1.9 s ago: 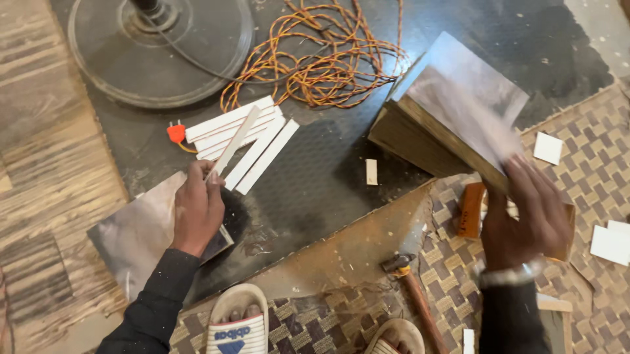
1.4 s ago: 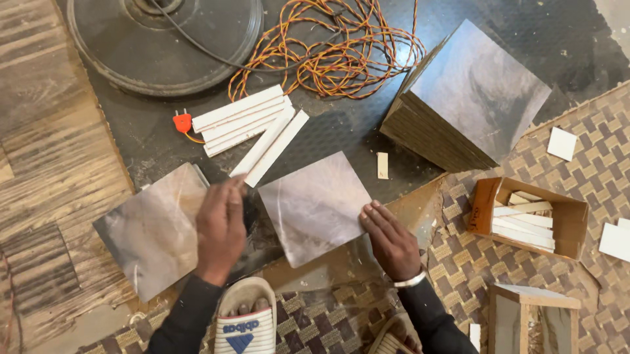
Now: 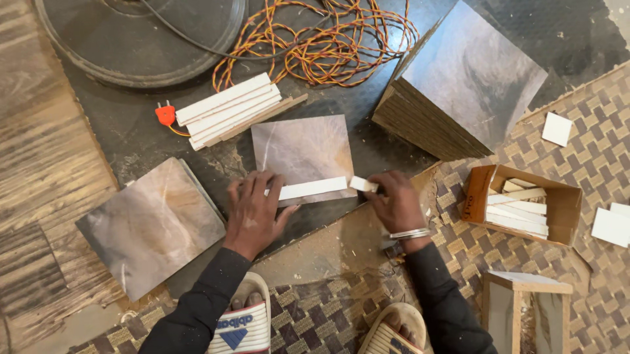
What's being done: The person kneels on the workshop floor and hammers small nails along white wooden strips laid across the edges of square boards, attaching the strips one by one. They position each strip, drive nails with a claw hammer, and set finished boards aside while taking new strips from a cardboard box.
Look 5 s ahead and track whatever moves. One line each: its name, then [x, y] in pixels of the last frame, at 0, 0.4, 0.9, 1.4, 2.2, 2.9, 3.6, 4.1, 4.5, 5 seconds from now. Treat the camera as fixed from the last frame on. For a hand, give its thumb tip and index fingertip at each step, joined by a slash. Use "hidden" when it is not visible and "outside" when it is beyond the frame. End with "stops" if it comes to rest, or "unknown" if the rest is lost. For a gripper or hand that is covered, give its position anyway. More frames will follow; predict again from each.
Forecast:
long white wooden strip: [306, 189] [313, 190] [302, 195] [302, 195] [302, 195] [302, 195] [302, 195] [300, 196] stops
small cream wooden piece: [363, 185] [380, 170] stops
wooden-handled hammer: [406, 270] [406, 270] [417, 280] [395, 270] [394, 272] [393, 273] [389, 274] [396, 266] [376, 247] [387, 257]
left hand: [295, 208]/[283, 178] [301, 206]/[299, 186] [229, 206]/[222, 193] [248, 235]/[253, 223] [274, 241]/[272, 232] [281, 238]/[285, 226] [324, 220]/[325, 212] [344, 193]/[341, 191] stops
right hand: [368, 189]/[373, 177] [386, 190]/[398, 172] [409, 286]/[425, 271] [389, 284]/[401, 272] [381, 292]/[400, 276] [380, 292]/[400, 277] [389, 295]/[375, 297] [388, 289]/[379, 306] [377, 278]/[375, 285] [383, 282]/[380, 286]

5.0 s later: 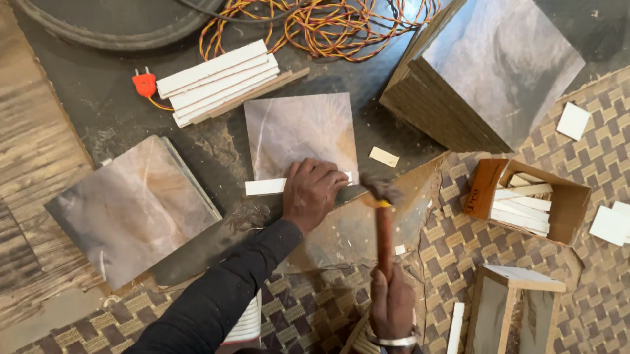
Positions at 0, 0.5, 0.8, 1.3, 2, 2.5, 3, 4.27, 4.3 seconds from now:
wooden-handled hammer: [385, 246] [382, 237] [391, 230] [380, 251] [364, 251] [360, 251] [365, 250] [375, 250] [374, 250]
left hand: [343, 183]/[341, 179] [344, 182]/[341, 179] [345, 182]/[342, 179] [282, 215]/[275, 199] [262, 213]/[259, 207] [253, 213]/[254, 207] [259, 215]/[257, 211] [316, 187]/[316, 183] [319, 187]/[318, 182]
right hand: [378, 268]/[375, 271] [379, 269]/[379, 276] [388, 264]/[387, 273] [375, 279]/[373, 289] [364, 280]/[361, 286] [361, 281]/[360, 288] [364, 281]/[361, 287] [372, 284]/[365, 286] [372, 283]/[365, 286]

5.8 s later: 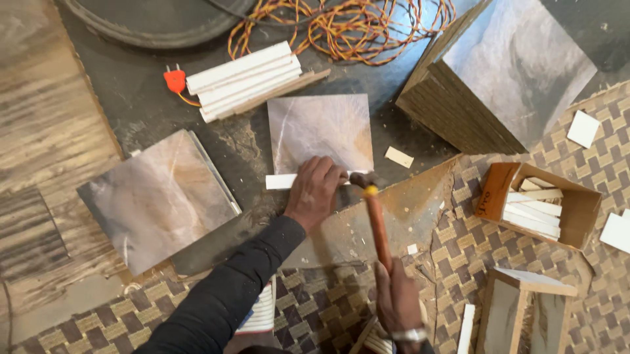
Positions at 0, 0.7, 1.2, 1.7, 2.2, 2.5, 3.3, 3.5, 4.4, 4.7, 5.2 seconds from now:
long white wooden strip: [317, 180] [339, 169] stops
wooden-handled hammer: [379, 234] [386, 259] [372, 259] [375, 256] [376, 253] [372, 253] [362, 232] [359, 226] [359, 222] [364, 229] [354, 220]
left hand: [340, 178]/[339, 177] [304, 203]/[300, 193] [272, 210]/[270, 205] [271, 208]/[273, 205] [285, 222]/[282, 199] [298, 213]/[300, 202] [308, 177]/[308, 173] [310, 172]/[310, 165] stops
right hand: [380, 266]/[378, 274] [386, 290]/[381, 292] [374, 288]/[371, 291] [375, 285]/[371, 290] [374, 284]/[370, 291] [372, 282]/[368, 289] [364, 266]/[360, 270] [361, 258]/[360, 266] [361, 252]/[363, 255] [366, 258]/[370, 259] [366, 252]/[369, 257]

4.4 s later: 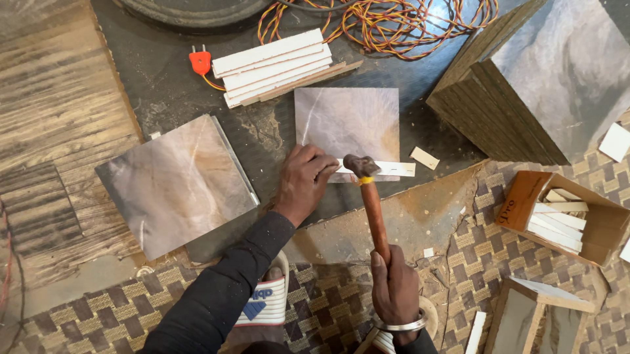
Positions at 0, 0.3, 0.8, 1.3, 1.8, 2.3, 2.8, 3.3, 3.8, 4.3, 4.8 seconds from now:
wooden-handled hammer: [376, 220] [381, 228] [370, 218] [389, 231] [376, 222] stops
left hand: [333, 167]/[332, 163] [333, 168]/[332, 163] [334, 167]/[333, 161] [336, 166]/[333, 163] [337, 163]/[335, 165] [336, 153]/[331, 159] [277, 165]/[271, 151] [271, 201]/[277, 187] [277, 197]/[277, 194] [311, 192]/[312, 183] [335, 170]/[332, 165]
right hand: [376, 251]/[377, 253] [381, 257]/[385, 259] [380, 251]/[383, 256] [389, 265]/[390, 271] [375, 254]/[383, 261] [374, 253]/[381, 260] [375, 250]/[381, 259] [375, 252]/[383, 260] [377, 253]/[381, 261] [380, 256]/[380, 267] [378, 258]/[376, 267]

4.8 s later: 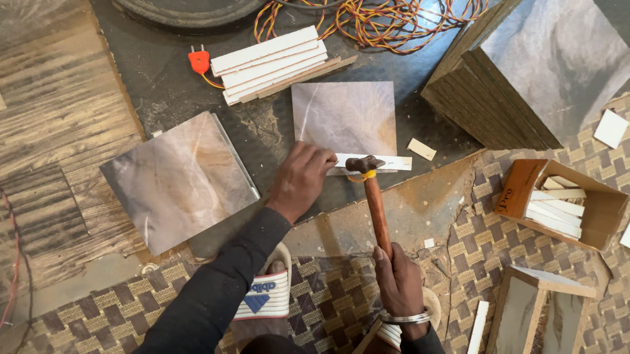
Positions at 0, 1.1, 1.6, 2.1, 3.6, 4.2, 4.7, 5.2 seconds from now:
wooden-handled hammer: [378, 214] [379, 215] [386, 224] [388, 234] [379, 236] stops
left hand: [334, 164]/[331, 159] [330, 159]/[330, 159] [343, 162]/[340, 162] [280, 206]/[279, 190] [315, 214]/[309, 185] [316, 221]/[317, 208] [307, 214]/[314, 207] [321, 188]/[324, 183]
right hand: [379, 249]/[378, 258] [378, 240]/[384, 241] [387, 257]/[390, 264] [387, 265]/[386, 275] [380, 268]/[379, 274] stops

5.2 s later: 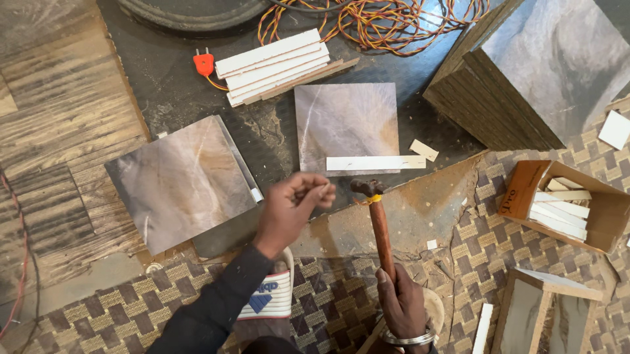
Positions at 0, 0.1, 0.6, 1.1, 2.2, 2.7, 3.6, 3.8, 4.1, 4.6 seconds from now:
long white wooden strip: [376, 162] [376, 162] [379, 163] [379, 164] [380, 161] [356, 165] [348, 157] [347, 161] stops
small cream wooden piece: [424, 150] [424, 150] [424, 150] [424, 150] [424, 150] [424, 150] [407, 160] [403, 165] [401, 166] hidden
wooden-handled hammer: [381, 237] [383, 235] [373, 213] [367, 215] [410, 236] [431, 258] [461, 243] stops
left hand: [324, 189]/[327, 184] [327, 178]/[328, 172] [332, 168]/[332, 163] [334, 168]/[333, 163] [339, 178]/[331, 158] [319, 179]/[311, 154] [357, 166]/[354, 148] [358, 167]/[359, 145] [367, 175]/[365, 150] [367, 174]/[368, 157]
right hand: [382, 271]/[379, 278] [382, 269]/[380, 276] [376, 250]/[380, 254] [378, 251]/[382, 259] [409, 268]/[407, 276] [442, 279]/[444, 280] [408, 170]/[413, 155] [394, 175]/[404, 148] [394, 177]/[405, 160] [389, 176]/[396, 164]

